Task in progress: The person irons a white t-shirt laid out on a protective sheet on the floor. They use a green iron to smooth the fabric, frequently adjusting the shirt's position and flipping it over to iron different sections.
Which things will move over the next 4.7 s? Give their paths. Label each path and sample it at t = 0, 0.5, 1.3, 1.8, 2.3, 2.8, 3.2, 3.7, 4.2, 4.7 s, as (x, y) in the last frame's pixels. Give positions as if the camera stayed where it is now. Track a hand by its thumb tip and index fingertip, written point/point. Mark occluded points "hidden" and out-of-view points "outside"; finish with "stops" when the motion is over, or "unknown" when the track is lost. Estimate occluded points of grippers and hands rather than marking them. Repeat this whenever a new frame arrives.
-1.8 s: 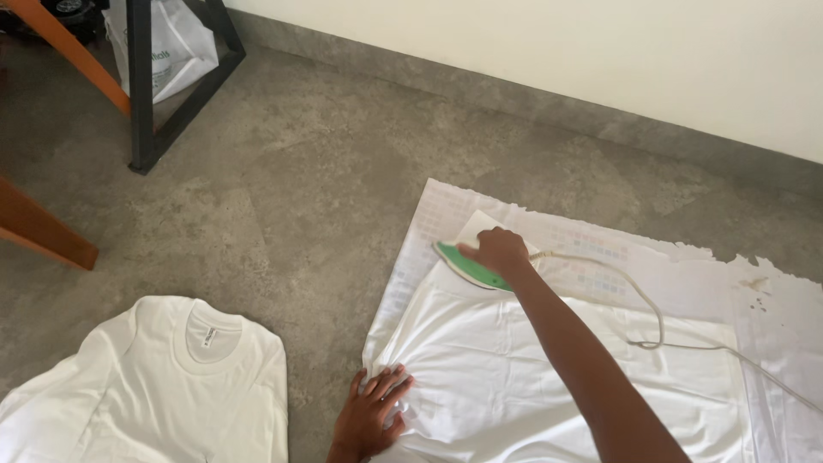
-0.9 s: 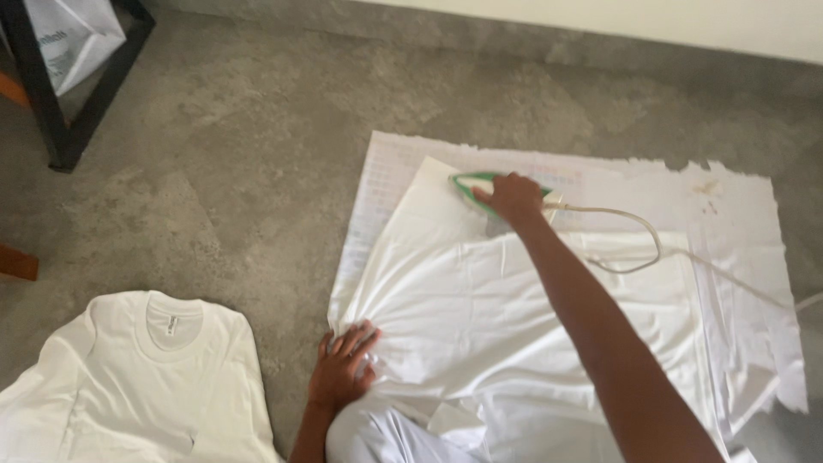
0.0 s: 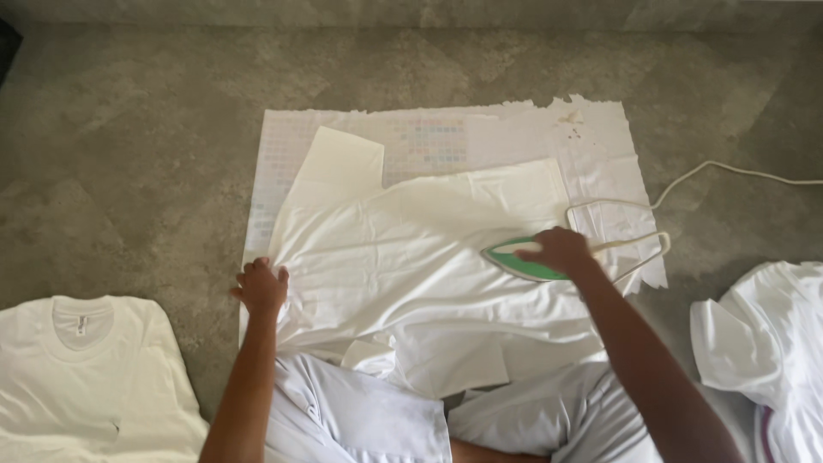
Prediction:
green and white iron: (535, 257) (415, 254) (365, 251) (440, 255) (532, 258) (526, 271) (610, 256) (607, 257) (627, 239) (615, 240)
white short-sleeved t-shirt: (424, 264) (423, 263) (431, 261) (417, 269) (420, 270) (418, 263) (427, 248) (428, 219) (436, 220) (441, 216)
left hand: (285, 270)/(266, 263) (262, 252)/(253, 249) (267, 252)/(249, 239) (259, 249)/(252, 247) (276, 247)/(254, 228) (421, 191)/(416, 163) (412, 132)/(410, 130) (508, 231)/(508, 223) (572, 291)/(568, 290) (556, 264)/(553, 264)
right hand: (513, 256)/(534, 246) (389, 259)/(414, 245) (330, 255)/(357, 244) (413, 259)/(437, 249) (511, 267)/(528, 253) (506, 275)/(525, 267) (592, 251)/(612, 257) (589, 242)/(611, 258) (617, 220)/(639, 242) (607, 218)/(625, 240)

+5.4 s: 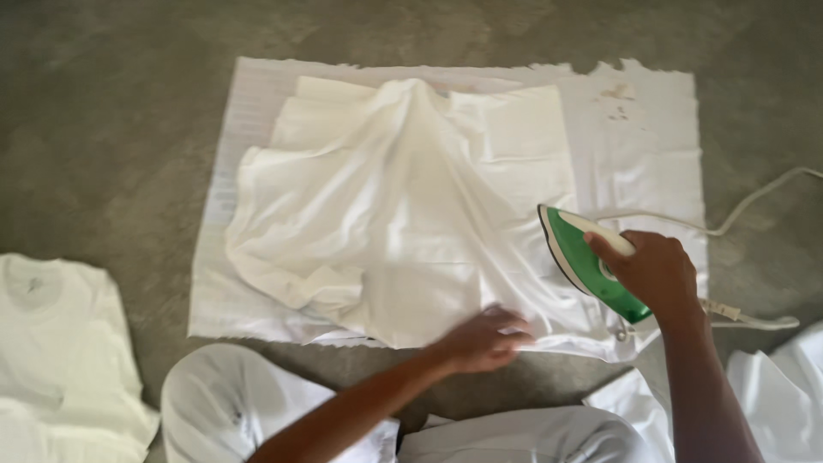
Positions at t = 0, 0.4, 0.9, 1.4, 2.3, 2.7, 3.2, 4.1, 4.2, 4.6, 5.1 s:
green and white iron: (595, 260) (511, 265) (435, 269) (453, 259) (508, 245) (504, 261) (559, 299) (554, 262) (550, 250) (463, 254) (502, 253)
white short-sleeved t-shirt: (411, 212) (401, 217) (392, 228) (393, 222) (405, 220) (399, 220) (395, 208) (400, 214) stops
left hand: (515, 351)/(533, 340) (339, 309)/(333, 277) (278, 238)/(261, 223) (236, 217)/(226, 219) (215, 225)/(209, 220) (211, 217)/(201, 210) (514, 203)/(535, 192) (534, 155)/(555, 141) (469, 159)/(489, 143) (251, 266)/(259, 232) (239, 281)/(228, 230)
right hand: (590, 236)/(618, 276) (491, 244)/(524, 262) (401, 258)/(442, 257) (422, 250)/(466, 256) (487, 252)/(523, 240) (481, 280)/(511, 264) (527, 313)/(566, 315) (525, 271)/(553, 263) (522, 256)/(551, 248) (434, 269)/(466, 258) (474, 261)/(507, 258)

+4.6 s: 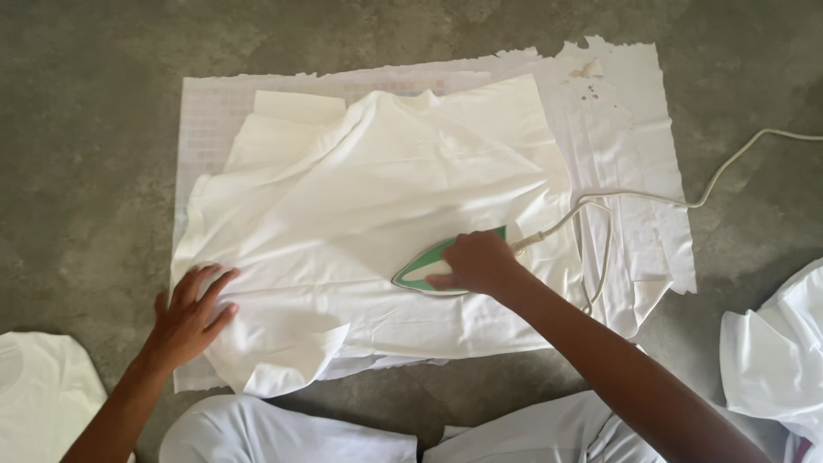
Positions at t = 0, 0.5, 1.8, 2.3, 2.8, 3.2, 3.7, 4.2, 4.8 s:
green and white iron: (453, 264) (492, 258) (462, 261) (447, 265) (495, 258) (493, 256) (291, 300) (251, 303) (283, 305)
white short-sleeved t-shirt: (379, 225) (379, 225) (379, 225) (379, 225) (379, 225) (379, 225) (379, 225) (395, 243) (388, 243)
left hand: (232, 310)/(235, 273) (222, 329)/(201, 276) (282, 319)/(272, 267) (279, 322)/(272, 268) (279, 318)/(272, 265) (267, 313)/(258, 266) (254, 347)/(231, 319) (245, 351)/(237, 355) (239, 354)/(230, 368)
right hand: (426, 285)/(456, 267) (465, 271)/(496, 261) (436, 280)/(469, 260) (418, 279)/(460, 266) (464, 263)/(505, 254) (465, 254)/(503, 242) (286, 309)/(275, 279) (235, 302)/(235, 284) (269, 301)/(273, 279)

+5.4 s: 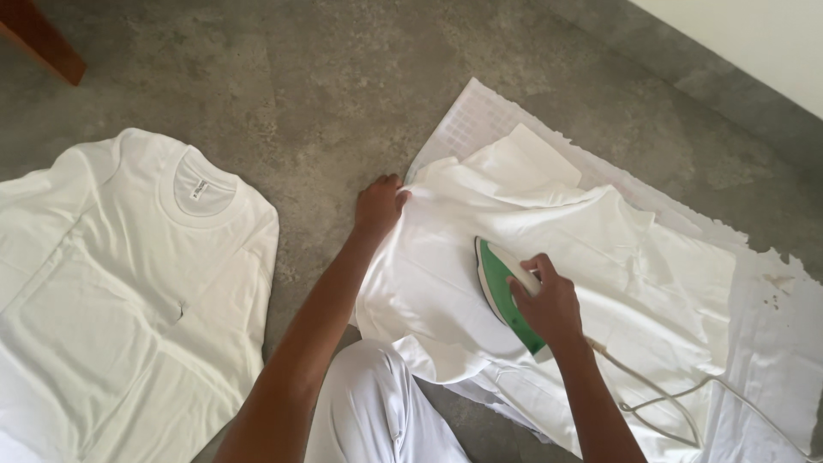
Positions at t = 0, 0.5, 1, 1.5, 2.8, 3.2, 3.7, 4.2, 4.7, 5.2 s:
green and white iron: (514, 296) (478, 264) (475, 265) (519, 309) (654, 434) (599, 424) outside (597, 433) (609, 386) (643, 427)
left hand: (406, 194)/(399, 187) (416, 255)/(409, 220) (419, 263)/(412, 220) (430, 256)/(449, 227) (406, 310)/(407, 259) (487, 353)/(503, 313) (455, 394)/(473, 352) (475, 395)/(491, 373) (468, 387)/(468, 380) (466, 380)/(473, 371)
right hand: (510, 281)/(523, 269) (478, 250)/(487, 239) (472, 247)/(481, 237) (518, 292)/(529, 282) (652, 417)/(661, 423) (582, 403)/(592, 411) (671, 454)/(683, 457) (575, 415)/(603, 413) (592, 356)/(618, 370) (639, 396)/(667, 408)

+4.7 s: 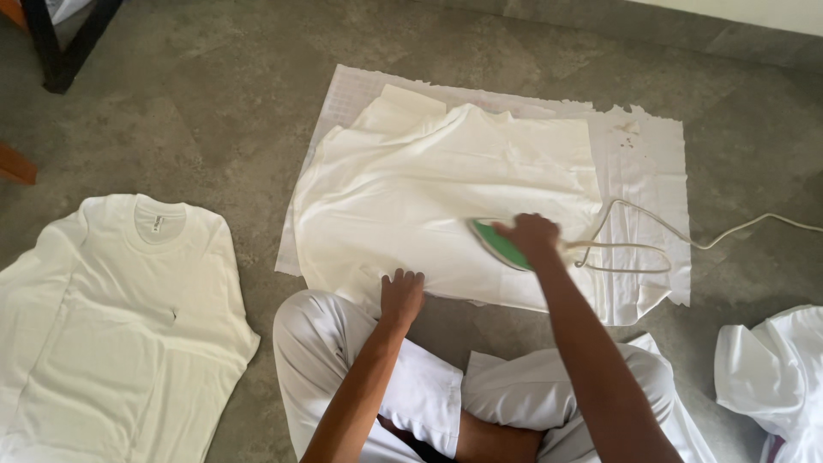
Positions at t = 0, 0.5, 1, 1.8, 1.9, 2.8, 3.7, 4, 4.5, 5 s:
green and white iron: (511, 243) (549, 264) (550, 264) (521, 237) (551, 243) (462, 224) (508, 222) (551, 222) (629, 202) (656, 212)
white short-sleeved t-shirt: (450, 206) (450, 206) (450, 206) (453, 202) (455, 203) (457, 198) (480, 190) (471, 181) (467, 190) (469, 189)
left hand: (418, 292)/(416, 287) (415, 288)/(419, 281) (420, 285)/(421, 279) (405, 298)/(395, 285) (394, 270)/(380, 264) (346, 183)/(335, 186) (373, 216)/(366, 214) (368, 253)/(353, 256) (532, 255)/(535, 239) (557, 211)/(572, 191)
right hand: (486, 224)/(517, 231) (533, 241)/(564, 245) (542, 247)/(556, 241) (510, 224)/(518, 215) (538, 227)/(548, 220) (449, 223)/(457, 216) (500, 211)/(510, 205) (551, 206)/(556, 208) (634, 190)/(643, 187) (663, 203)/(672, 203)

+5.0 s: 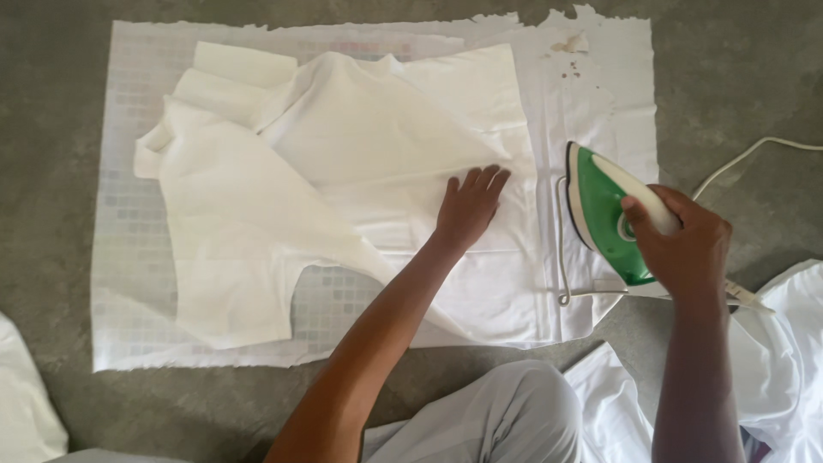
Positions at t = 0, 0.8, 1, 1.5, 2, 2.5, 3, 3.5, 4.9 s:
green and white iron: (617, 213) (577, 258) (561, 273) (483, 284) (309, 331) (242, 326) (231, 351) (258, 314) (227, 296)
white short-sleeved t-shirt: (360, 193) (371, 168) (366, 161) (367, 163) (341, 172) (325, 185) (335, 171) (325, 184) (338, 173)
left hand: (488, 200)/(504, 171) (517, 45)/(551, 28) (473, 98)/(481, 76) (206, 187)/(194, 201) (227, 290)/(215, 291) (227, 357)/(213, 347) (213, 354)/(212, 356) (228, 329)/(206, 323) (241, 339)/(233, 341)
right hand: (627, 202)/(641, 195) (579, 264)/(585, 240) (565, 281)/(573, 258) (483, 285)/(496, 261) (285, 329)/(305, 298) (210, 328)/(238, 299) (196, 361)/(226, 328) (223, 301)/(265, 284) (175, 287)/(218, 257)

